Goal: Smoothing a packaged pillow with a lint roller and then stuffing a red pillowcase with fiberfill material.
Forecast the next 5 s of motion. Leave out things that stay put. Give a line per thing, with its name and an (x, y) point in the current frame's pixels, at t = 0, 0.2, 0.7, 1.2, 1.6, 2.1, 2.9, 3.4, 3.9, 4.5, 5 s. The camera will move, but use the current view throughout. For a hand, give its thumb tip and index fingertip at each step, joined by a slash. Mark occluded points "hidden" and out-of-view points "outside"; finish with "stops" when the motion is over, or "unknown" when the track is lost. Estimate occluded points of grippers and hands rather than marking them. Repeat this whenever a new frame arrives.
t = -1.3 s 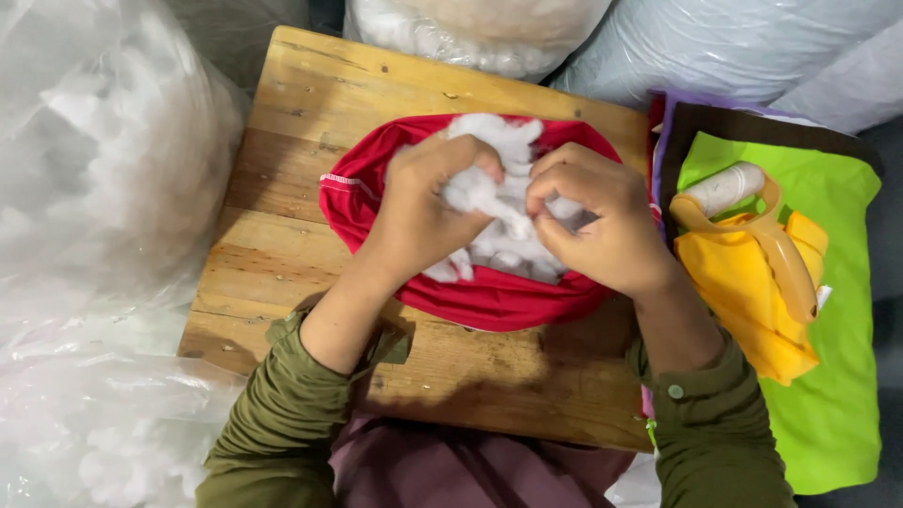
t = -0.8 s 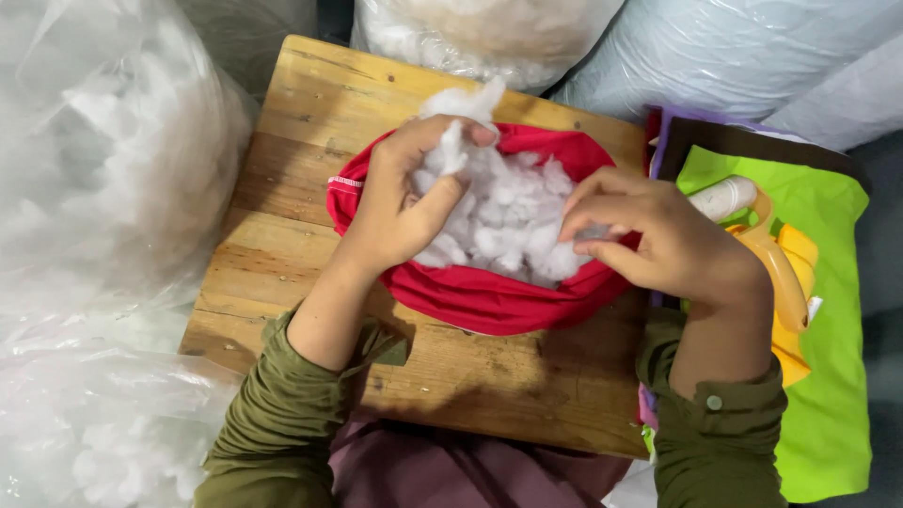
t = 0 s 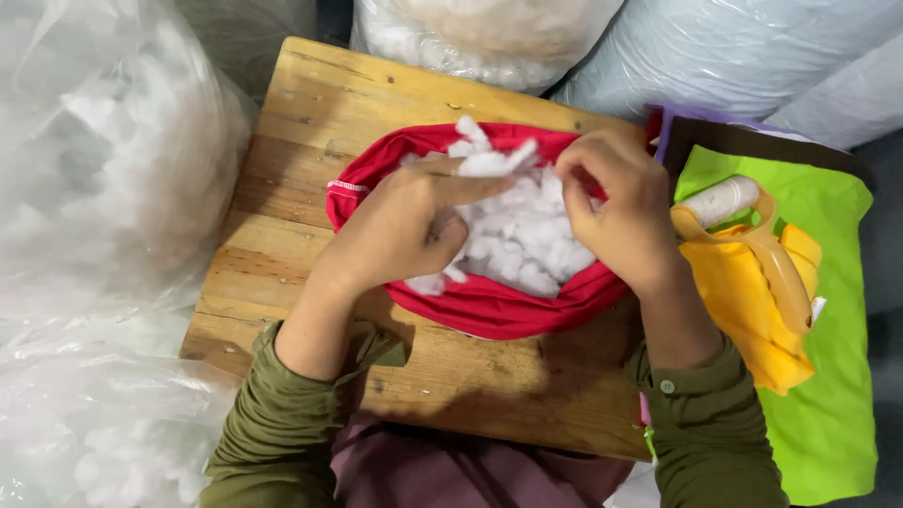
red pillowcase: (487, 231) (487, 231) (487, 231) (487, 231) (487, 231) (487, 231) (487, 231) (487, 231) (487, 231) (515, 223) (516, 189)
white fiberfill stuffing: (508, 209) (504, 208) (488, 213) (504, 212) (492, 214) (506, 208) (513, 198) (493, 198) (501, 190) (506, 208) (508, 168)
left hand: (454, 228)/(505, 187) (486, 251)/(538, 259) (460, 254)/(486, 202) (443, 238)/(455, 174) (458, 222)/(458, 200) (469, 256)/(500, 194) (453, 232)/(462, 201) (467, 256)/(467, 196) (483, 238)/(499, 203) (405, 169)/(409, 123) (361, 109)/(314, 57)
right hand: (553, 177)/(551, 171) (513, 212)/(504, 176) (508, 256)/(483, 210) (556, 231)/(527, 184) (517, 218)/(499, 180) (539, 195)/(525, 171) (482, 273)/(474, 262) (520, 248)/(508, 206) (537, 222)/(522, 216) (606, 204)/(618, 181) (672, 190)/(712, 163)

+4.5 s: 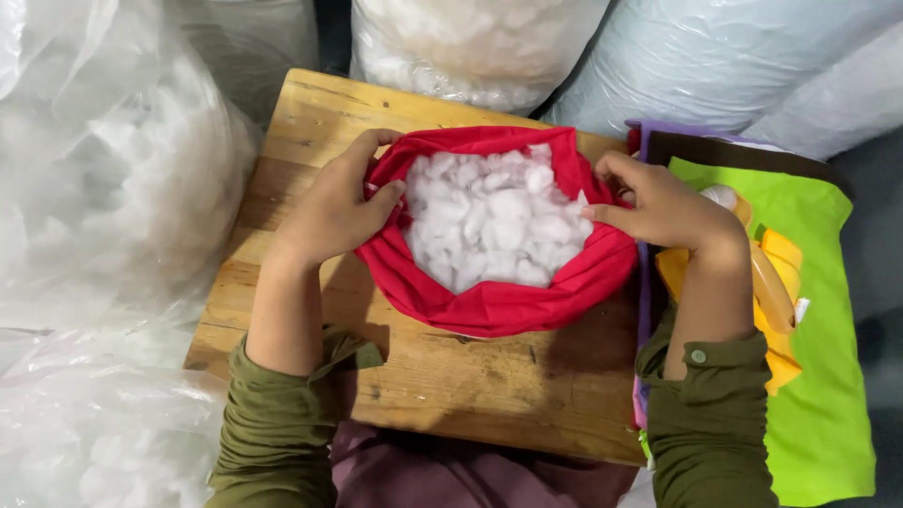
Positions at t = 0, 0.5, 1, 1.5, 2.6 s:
red pillowcase: (497, 230) (492, 196) (501, 224) (481, 229) (501, 247)
white fiberfill stuffing: (491, 219) (489, 180) (493, 211) (468, 217) (480, 230)
left hand: (395, 185)/(398, 143) (352, 131)/(309, 86) (372, 188)/(399, 138) (361, 188)/(381, 106) (392, 198)/(381, 149)
right hand: (586, 213)/(598, 192) (644, 197)/(680, 171) (626, 188)/(633, 178) (517, 329)/(462, 244) (513, 304)/(504, 283)

